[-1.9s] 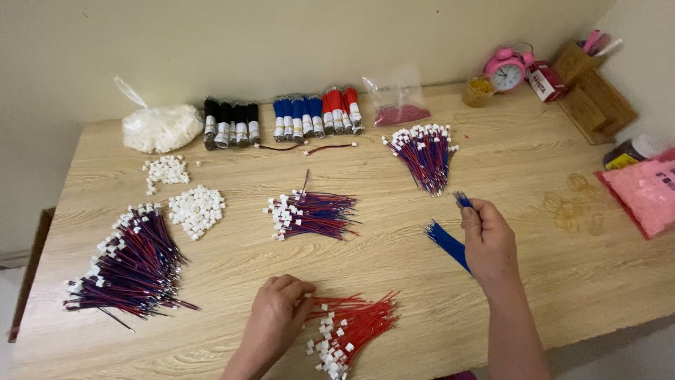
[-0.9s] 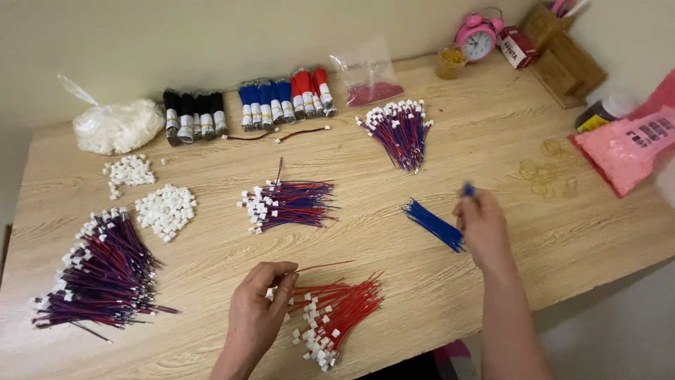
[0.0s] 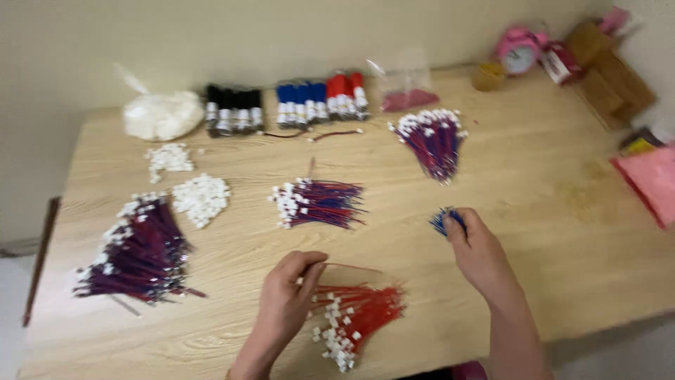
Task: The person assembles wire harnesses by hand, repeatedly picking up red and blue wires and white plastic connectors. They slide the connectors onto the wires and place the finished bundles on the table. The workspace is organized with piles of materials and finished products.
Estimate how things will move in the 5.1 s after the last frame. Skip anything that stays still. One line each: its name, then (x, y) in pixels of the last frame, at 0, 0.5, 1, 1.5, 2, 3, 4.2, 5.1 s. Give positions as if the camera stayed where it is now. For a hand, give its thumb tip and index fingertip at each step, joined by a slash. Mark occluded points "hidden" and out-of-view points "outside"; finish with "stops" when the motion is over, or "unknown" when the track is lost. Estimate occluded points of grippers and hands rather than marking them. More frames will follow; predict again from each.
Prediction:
bunch of blue wires: (454, 218) (355, 245) (357, 238) (353, 241) (356, 237) (348, 243) (347, 242) (339, 245)
red wire with white connector: (344, 265) (329, 245) (336, 246) (335, 248) (334, 245) (333, 243) (312, 238) (312, 238)
red wire with white connector: hidden hidden hidden hidden hidden hidden (319, 265) (321, 247)
left hand: (324, 264)/(326, 260) (332, 247)/(335, 243) (324, 243)/(330, 236) (332, 247)/(333, 243) (323, 243)/(326, 238) (325, 243)/(328, 231) (310, 262)/(312, 258) (309, 238)/(319, 241)
right hand: (449, 221)/(447, 219) (341, 249)/(354, 259) (343, 245)/(340, 245) (338, 244)/(335, 246) (337, 242)/(339, 244) (333, 247)/(341, 242) (335, 250)/(331, 240) (329, 251)/(332, 247)

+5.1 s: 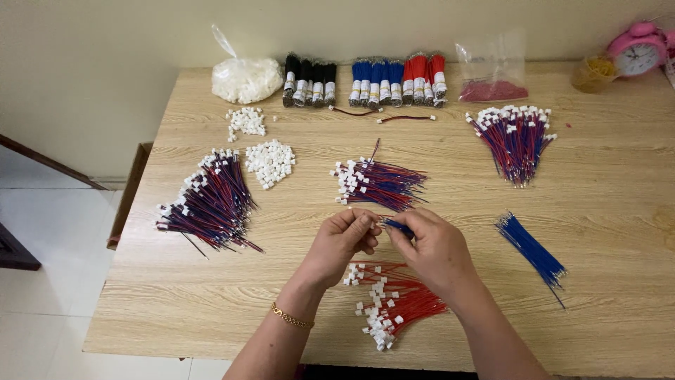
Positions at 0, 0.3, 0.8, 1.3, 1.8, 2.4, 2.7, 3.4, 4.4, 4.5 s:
bunch of blue wires: (400, 227) (399, 228) (399, 226) (396, 224) (396, 224) (425, 202) (400, 223) (403, 225) (397, 225) (397, 227)
red wire with white connector: hidden hidden hidden hidden hidden (376, 262) (370, 251) (382, 224) stops
left hand: (368, 215)/(378, 220) (369, 216)/(379, 219) (371, 218)/(380, 219) (372, 217)/(380, 221) (376, 219)/(381, 223) (353, 270)/(347, 250) (345, 255)/(346, 246) (371, 226)/(374, 220) (371, 227)/(369, 217) (370, 225)/(369, 216)
right hand: (389, 230)/(392, 228) (386, 232)/(389, 231) (389, 230)/(396, 231) (390, 232)/(395, 230) (388, 225)/(388, 224) (420, 206)/(417, 209) (388, 226)/(385, 223) (389, 228)/(390, 225) (384, 229)/(388, 229) (383, 228)/(387, 233)

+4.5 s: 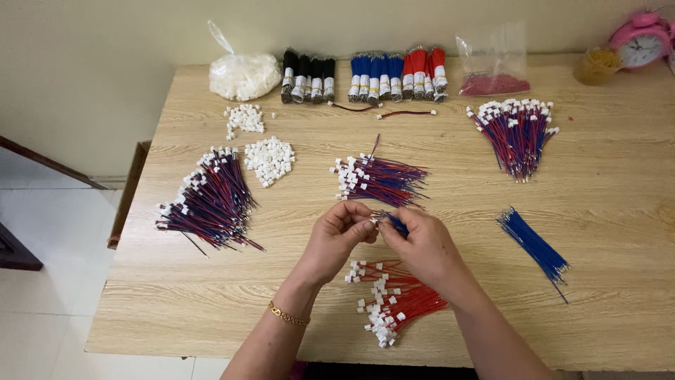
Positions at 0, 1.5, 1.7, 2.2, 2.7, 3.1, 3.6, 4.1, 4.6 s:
bunch of blue wires: (398, 224) (411, 219) (404, 221) (399, 221) (395, 221) (395, 219) (395, 219) (447, 187) (400, 218)
left hand: (370, 223)/(370, 213) (359, 241)/(361, 233) (366, 225)/(365, 213) (364, 218)/(369, 210) (363, 217)/(367, 209) (363, 218)/(367, 211) (375, 215)/(376, 210) (381, 258)/(385, 247) (379, 245)/(385, 233)
right hand: (384, 225)/(388, 230) (395, 220)/(393, 217) (388, 226)/(387, 222) (386, 225)/(389, 225) (386, 224)/(390, 225) (384, 223)/(390, 227) (381, 225)/(388, 225) (448, 188)/(437, 191) (399, 226)/(396, 221)

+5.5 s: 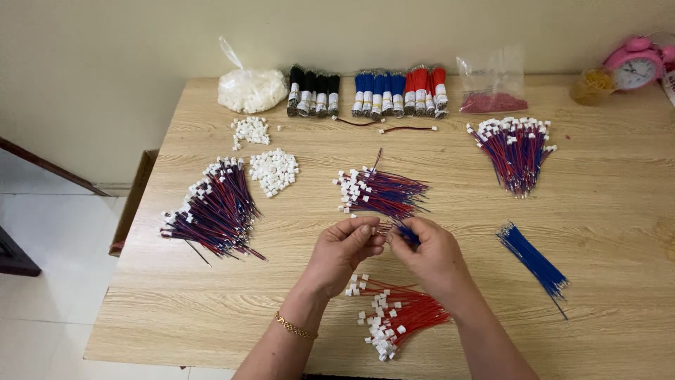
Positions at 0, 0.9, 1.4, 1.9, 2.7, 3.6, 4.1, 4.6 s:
bunch of blue wires: (406, 234) (396, 231) (455, 205) (412, 236) (411, 235) (403, 233) (401, 231) (426, 212)
red wire with white connector: hidden hidden hidden (379, 267) (386, 230) (383, 229) (386, 228) (391, 228)
left hand: (368, 227)/(377, 222) (380, 225)/(384, 221) (361, 272)/(366, 256) (356, 267)/(356, 262) (372, 228)/(373, 224) (372, 231)/(374, 219) (377, 233)/(379, 222) (370, 236)/(377, 216)
right hand: (388, 238)/(391, 235) (382, 233)/(391, 232) (446, 207)/(436, 205) (396, 241)/(395, 234) (392, 240)/(392, 235) (393, 238)/(397, 239) (394, 238)/(397, 237) (421, 210)/(413, 208)

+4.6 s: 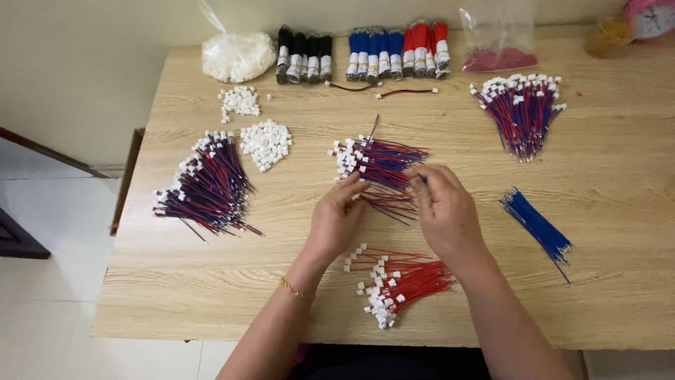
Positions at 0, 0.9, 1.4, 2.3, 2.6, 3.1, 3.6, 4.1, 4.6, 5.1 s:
bunch of blue wires: (422, 179) (384, 202) (400, 202) (396, 203) (395, 202) (390, 203) (390, 203) (439, 170) (394, 196) (396, 212)
red wire with white connector: hidden hidden hidden hidden hidden hidden hidden hidden (382, 246) (375, 207)
left hand: (365, 206)/(371, 186) (369, 211)/(370, 201) (370, 205)/(374, 198) (365, 201)/(373, 195) (368, 202)/(375, 197) (368, 202)/(374, 196) (368, 204)/(374, 199) (368, 237)/(362, 219) (354, 251)/(348, 247) (369, 212)/(369, 206)
right hand: (416, 177)/(408, 175) (385, 207)/(382, 206) (386, 208)/(388, 203) (387, 208)/(390, 201) (389, 208)/(393, 199) (384, 212)/(389, 204) (381, 204)/(386, 204) (426, 174)/(416, 173) (391, 203)/(391, 194) (384, 214)/(381, 208)

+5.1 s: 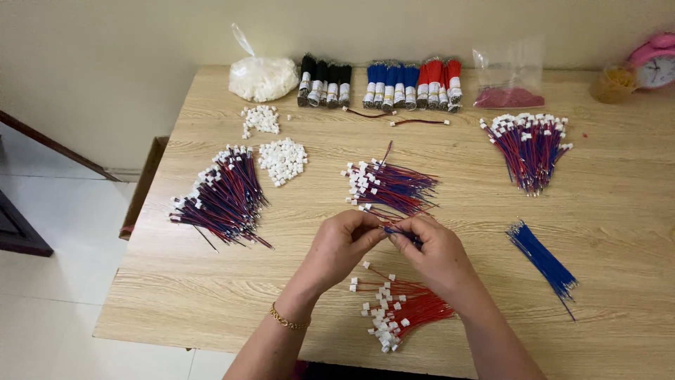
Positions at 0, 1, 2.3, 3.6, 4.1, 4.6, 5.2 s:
bunch of blue wires: (407, 236) (416, 230) (412, 227) (411, 226) (470, 192) (408, 224) (421, 229)
red wire with white connector: (387, 230) (390, 228) (389, 225) (391, 227) (405, 231) hidden hidden
left hand: (382, 235)/(382, 228) (384, 230)/(387, 218) (386, 233)/(384, 216) (394, 234)/(391, 219) (372, 264)/(377, 240) (371, 248)/(375, 240) (383, 220)/(390, 215)
right hand: (396, 237)/(393, 231) (400, 230)/(403, 234) (400, 229)/(407, 226) (394, 228)/(401, 231) (468, 199)/(457, 195) (405, 230)/(400, 228) (403, 230)/(402, 228)

